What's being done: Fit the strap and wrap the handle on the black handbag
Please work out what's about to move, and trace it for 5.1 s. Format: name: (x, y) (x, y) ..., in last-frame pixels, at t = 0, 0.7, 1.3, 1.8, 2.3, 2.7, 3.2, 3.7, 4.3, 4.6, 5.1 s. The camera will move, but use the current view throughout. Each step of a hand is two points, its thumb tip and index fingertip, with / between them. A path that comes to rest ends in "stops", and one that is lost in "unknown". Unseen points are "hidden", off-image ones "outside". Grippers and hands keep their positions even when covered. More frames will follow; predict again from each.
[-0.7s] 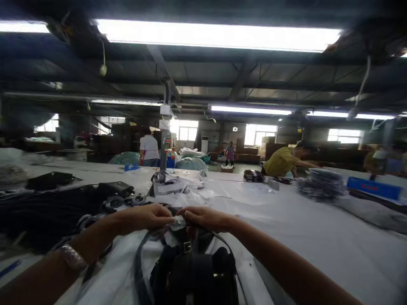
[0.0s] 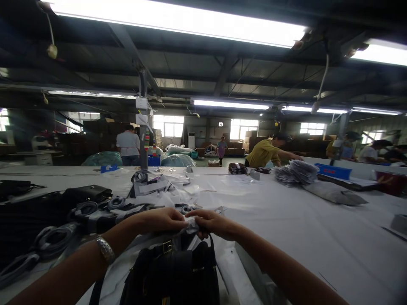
black leather strap: (137, 241) (123, 254) (122, 246) (118, 260) (127, 249) (138, 244) (163, 219) (180, 225) (161, 237) (151, 234) (150, 228)
black handbag: (173, 278) (173, 278) (173, 278) (173, 278) (173, 278) (173, 278) (173, 284) (174, 274) (165, 275) (164, 278) (169, 290)
white protective wrap: (191, 224) (185, 229) (188, 229) (177, 224) (175, 221) (203, 216) (231, 232) (236, 239) (226, 237) stops
left hand: (191, 225)/(183, 235) (168, 225)/(162, 234) (171, 232)/(169, 236) (167, 229)/(168, 232) (116, 261)/(117, 264) (122, 256)/(129, 252) (160, 231)/(161, 233) (156, 245)/(161, 225) (139, 243)/(148, 225) (151, 241)/(160, 228) (157, 235)/(160, 228)
right hand: (192, 217)/(185, 218) (211, 228)/(209, 232) (211, 242)/(203, 225) (189, 225)/(183, 219) (192, 226)/(194, 195) (150, 241)/(149, 246) (168, 223)/(172, 233) (187, 227)/(187, 236) (165, 235)/(167, 248) (155, 234)/(159, 243) (144, 236)/(146, 221)

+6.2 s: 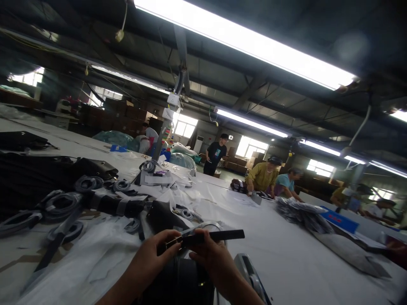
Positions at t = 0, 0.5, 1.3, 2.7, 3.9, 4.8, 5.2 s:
black leather strap: (207, 237) (204, 242) (161, 234) (141, 224) (152, 244) stops
black handbag: (184, 283) (183, 282) (175, 284) (156, 300) (157, 280) (149, 279) (146, 280)
white protective wrap: (248, 271) (250, 275) hidden (220, 231) (208, 225) (217, 228) (216, 228)
left hand: (181, 243)/(181, 236) (182, 243)/(182, 240) (173, 236)/(174, 228) (153, 223)/(164, 215) (144, 254)/(148, 246) (122, 268)/(138, 237) (123, 256)/(132, 248)
right hand: (208, 228)/(196, 231) (215, 230)/(195, 235) (170, 230)/(166, 213) (153, 242)/(155, 207) (159, 249)/(157, 230) (176, 246)/(174, 234) (176, 246)/(174, 241)

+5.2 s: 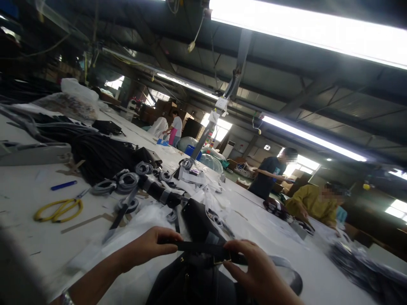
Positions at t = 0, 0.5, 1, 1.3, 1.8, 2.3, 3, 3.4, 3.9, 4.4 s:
black leather strap: (200, 248) (198, 249) (197, 253) (202, 251) (203, 254) (204, 252) (200, 248) (201, 251) (209, 249) (216, 246)
black handbag: (196, 284) (194, 283) (190, 285) (191, 283) (197, 284) (202, 284) (199, 283) (193, 285) (199, 282) (211, 284)
left hand: (179, 249)/(183, 243) (172, 247)/(174, 246) (167, 264)/(178, 248) (182, 249)/(186, 248) (182, 251)/(185, 253) (180, 244)/(181, 248) (173, 239)/(178, 234) (180, 251)/(181, 253) (184, 256)/(189, 251) (186, 255)/(200, 243)
right hand: (227, 262)/(223, 254) (227, 259)/(224, 251) (231, 262)/(226, 252) (232, 262)/(226, 253) (230, 265)/(225, 254) (231, 266)/(227, 253) (234, 265)/(227, 253) (233, 262)/(229, 253) (235, 262)/(230, 249) (235, 259)/(230, 249)

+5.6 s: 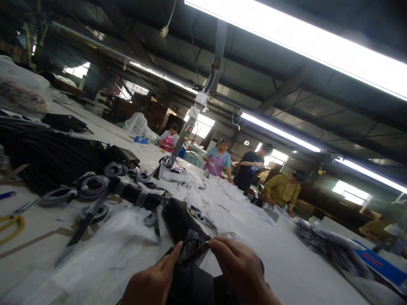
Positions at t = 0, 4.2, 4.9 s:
black leather strap: (194, 252) (173, 268) (182, 265)
black handbag: (194, 286) (169, 290) (181, 288)
left hand: (163, 269)/(183, 242) (147, 265)/(156, 258) (161, 267)/(168, 254)
right hand: (219, 248)/(210, 245) (209, 275)/(204, 261) (206, 269)/(200, 257)

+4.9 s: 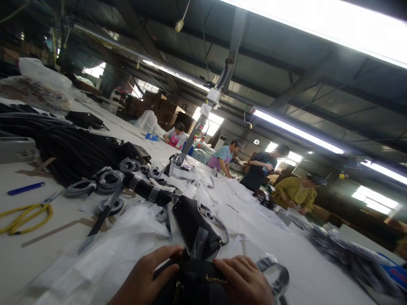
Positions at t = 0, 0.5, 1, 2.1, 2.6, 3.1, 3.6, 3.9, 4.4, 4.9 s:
black leather strap: (197, 267) (213, 258) (235, 234) (267, 255) (216, 258) (207, 253) (203, 240) (225, 236) (229, 247) (234, 246)
black handbag: (197, 291) (210, 291) outside (223, 304) (222, 297) (222, 304) outside (220, 300) stops
white protective wrap: (275, 271) (279, 272) hidden hidden hidden hidden (264, 274) (255, 268) (246, 265) (246, 266)
left hand: (176, 266)/(182, 254) (199, 264)/(209, 251) (223, 278)/(247, 277) (231, 258)/(224, 257) (228, 270)/(223, 248) (220, 276)/(221, 254) (221, 272)/(223, 253) (211, 258)/(207, 244) (208, 255)/(204, 241) (209, 254)/(206, 240)
right hand: (223, 274)/(216, 261) (225, 272)/(223, 256) (240, 241)/(233, 254) (239, 257)/(229, 256) (231, 257)/(224, 244) (223, 264)/(224, 245) (250, 245)/(223, 233) (247, 239)/(243, 241) (261, 244)/(256, 248) (263, 243)/(259, 248)

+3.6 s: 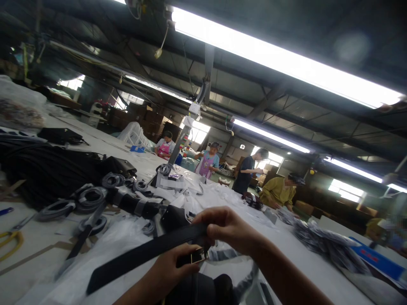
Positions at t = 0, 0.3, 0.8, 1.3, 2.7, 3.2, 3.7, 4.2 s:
black leather strap: (181, 237) (201, 232) (207, 242) (211, 241) (190, 256) (189, 259) (185, 262) (184, 262)
black handbag: (200, 291) (197, 286) (199, 286) (199, 287) (191, 291) stops
white protective wrap: (229, 256) (225, 255) (221, 255) (220, 256) (215, 271) (213, 271) (214, 277) (215, 279)
left hand: (200, 265)/(203, 249) (191, 255)/(188, 244) (189, 253)/(186, 242) (190, 251)/(188, 241) (178, 270)/(181, 253) (180, 272)/(182, 257) (180, 274)/(183, 259) (183, 272)/(183, 260)
right hand: (208, 228)/(194, 226) (215, 229)/(215, 233) (230, 234)/(228, 239) (233, 233)/(230, 238) (202, 249)/(202, 255) (201, 250)/(200, 257) (197, 257)/(197, 258) (197, 254)/(198, 262)

